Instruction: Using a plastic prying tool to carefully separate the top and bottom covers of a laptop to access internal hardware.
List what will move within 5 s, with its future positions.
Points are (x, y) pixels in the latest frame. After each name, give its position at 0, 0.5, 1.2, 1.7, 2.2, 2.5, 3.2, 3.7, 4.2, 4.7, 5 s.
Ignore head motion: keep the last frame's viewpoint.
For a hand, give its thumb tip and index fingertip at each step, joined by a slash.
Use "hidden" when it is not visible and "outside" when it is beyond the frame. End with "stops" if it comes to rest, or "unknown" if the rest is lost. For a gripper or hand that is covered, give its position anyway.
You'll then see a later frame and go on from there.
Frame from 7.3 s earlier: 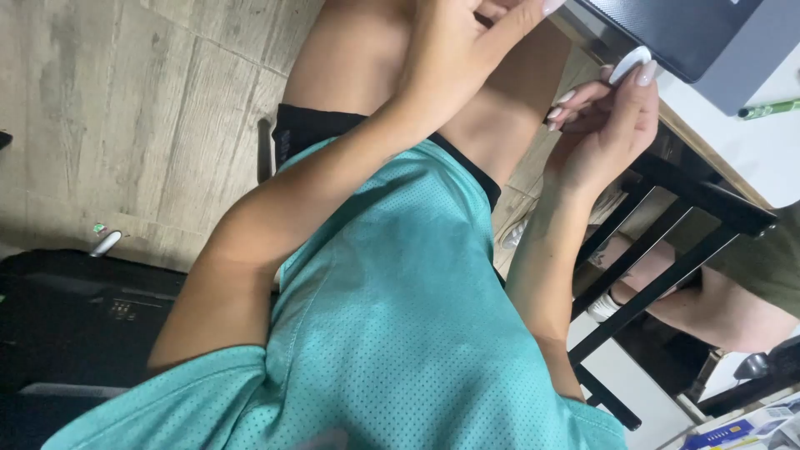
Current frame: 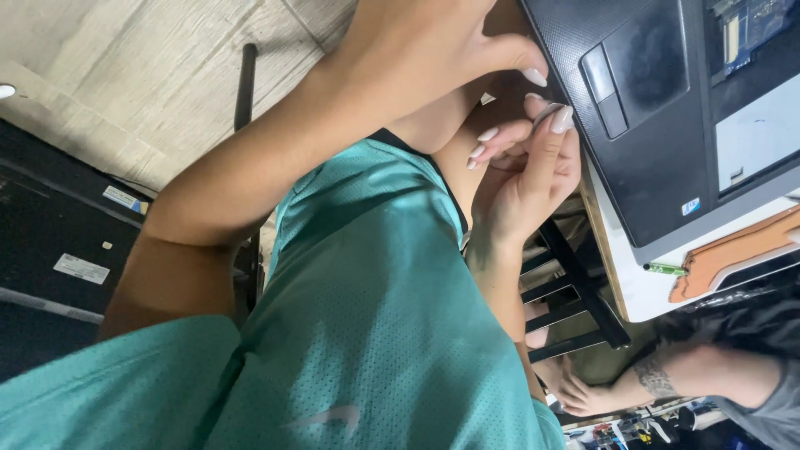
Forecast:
small white plastic prying pick: (550, 112) (531, 85) (508, 41) (504, 32) (509, 19) (517, 18) outside outside (508, 4) outside outside
right hand: (566, 120)/(524, 99) (548, 92)/(503, 72) (520, 48)/(470, 27) (522, 58)/(440, 55) outside outside outside outside outside outside outside

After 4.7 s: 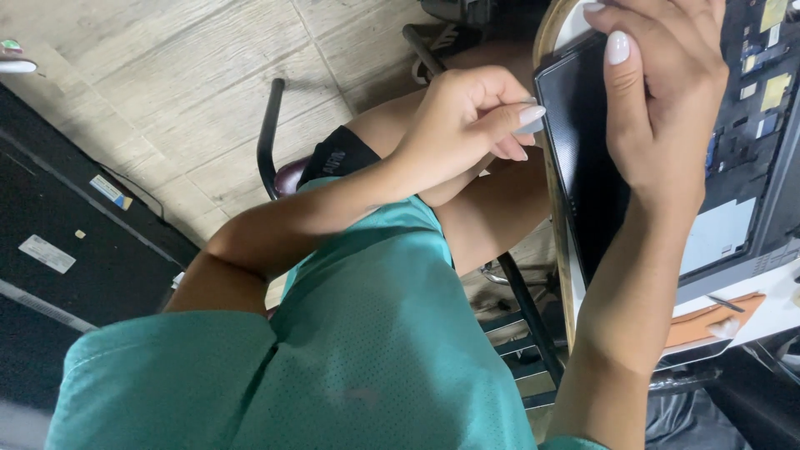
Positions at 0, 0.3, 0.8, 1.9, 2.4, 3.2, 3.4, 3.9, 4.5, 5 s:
small white plastic prying pick: (531, 119) (531, 120) (533, 118) (610, 23) (606, 18) hidden hidden hidden hidden hidden
black laptop with keyboard removed: (706, 150) (706, 153) (712, 151) (733, 143) (730, 138) (727, 121) (719, 120) (713, 104) (711, 91) (711, 100)
left hand: (539, 114)/(533, 120) (538, 111)/(532, 119) (536, 112)/(534, 114) (629, 16)/(632, 10) outside/(575, 28) outside/(609, 5) outside/(600, 6) outside outside outside/(575, 15)
right hand: (627, 35)/(589, 23) (626, 37)/(589, 23) (630, 36)/(591, 22) (634, 133)/(679, 78) (547, 151)/(671, 77) (552, 141)/(667, 71) (552, 141)/(666, 72) (538, 136)/(669, 59) (546, 126)/(645, 78) (541, 132)/(630, 97)

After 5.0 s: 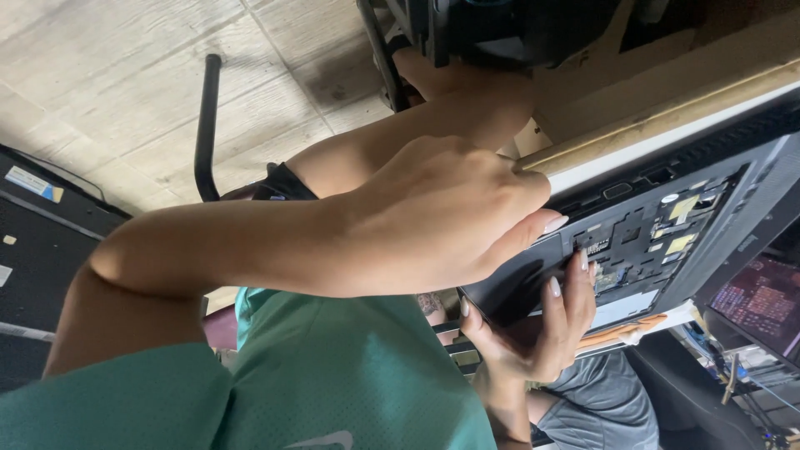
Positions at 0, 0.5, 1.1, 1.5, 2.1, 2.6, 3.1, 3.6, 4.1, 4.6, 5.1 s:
small white plastic prying pick: hidden (575, 216) (555, 214) hidden hidden hidden hidden hidden hidden hidden hidden
black laptop with keyboard removed: (625, 265) (631, 265) (630, 268) (630, 271) (636, 275) (635, 274) (637, 281) (637, 278) (634, 277) (634, 272) (635, 267)
left hand: (551, 216)/(498, 226) (576, 207)/(520, 213) (567, 190)/(501, 218) (575, 202)/(517, 200) (624, 193)/(574, 179) (610, 186)/(561, 184) (610, 197)/(541, 192) (601, 178)/(530, 193) (572, 182)/(539, 222) (577, 170)/(567, 189) (594, 176)/(579, 177)
right hand: (466, 304)/(548, 282) (464, 300)/(553, 281) (467, 298)/(555, 277) (468, 295)/(554, 273) (492, 301)/(551, 270) (505, 308)/(554, 267) (500, 306)/(556, 267) (461, 298)/(559, 267) (466, 293)/(560, 269) (466, 289)/(551, 266) (465, 291)/(552, 266)

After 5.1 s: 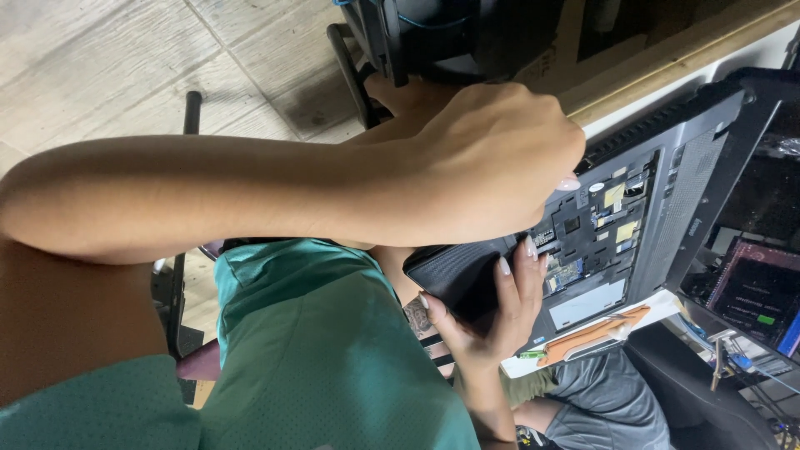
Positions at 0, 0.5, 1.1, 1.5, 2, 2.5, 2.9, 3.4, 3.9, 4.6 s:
small white plastic prying pick: hidden hidden hidden (546, 180) (552, 191) (548, 177) (554, 179) (548, 174) (553, 177) (544, 205)
black laptop with keyboard removed: (575, 259) (579, 261) (587, 268) (599, 282) (607, 298) (616, 308) (614, 307) (613, 307) (615, 307) (617, 319)
left hand: (527, 178)/(513, 181) (500, 177)/(489, 211) (545, 165)/(531, 177) (543, 159)/(517, 176) (576, 176)/(527, 197) (582, 166)/(528, 184) (581, 169)/(525, 164) (580, 166)/(533, 173) (590, 172)/(540, 177) (570, 196)/(517, 191)
right hand: (426, 296)/(502, 265) (426, 306)/(509, 281) (429, 300)/(499, 278) (428, 308)/(498, 274) (439, 321)/(505, 288) (439, 331)/(512, 293) (438, 319)/(509, 290) (439, 324)/(506, 289) (441, 324)/(507, 288) (441, 343)/(500, 304)

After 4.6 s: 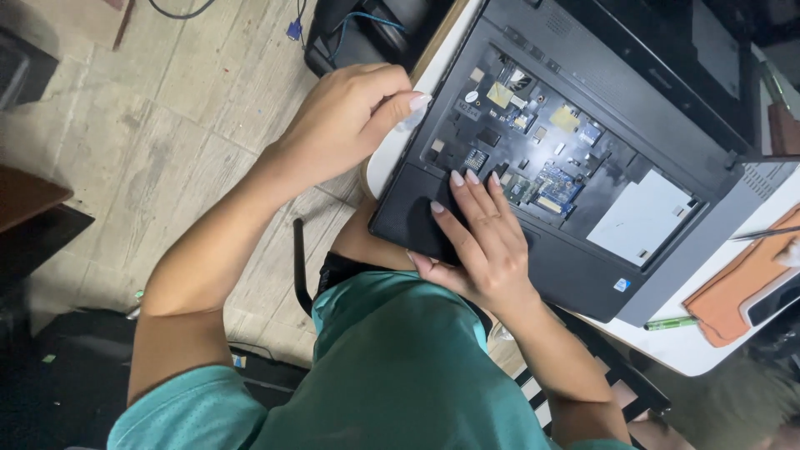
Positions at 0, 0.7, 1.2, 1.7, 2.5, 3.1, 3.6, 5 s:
small white plastic prying pick: (414, 114) (381, 182) (390, 165) (400, 148) (397, 138) (395, 130) (405, 107) (410, 113)
black laptop with keyboard removed: (555, 172) (542, 184) (535, 181) (531, 177) (531, 177) (535, 176) (540, 175) (548, 173)
left hand: (420, 95)/(391, 116) (375, 162)/(374, 187) (409, 134)/(387, 156) (402, 127)/(377, 153) (431, 93)/(392, 119) (394, 135)/(405, 114) (411, 103)/(409, 99) (420, 100)/(410, 90)
right hand: (407, 260)/(437, 208) (398, 262)/(425, 216) (398, 254)/(425, 215) (396, 254)/(428, 211) (398, 251)/(428, 209) (401, 253)/(429, 212) (401, 250)/(425, 207) (663, 291)/(655, 281)

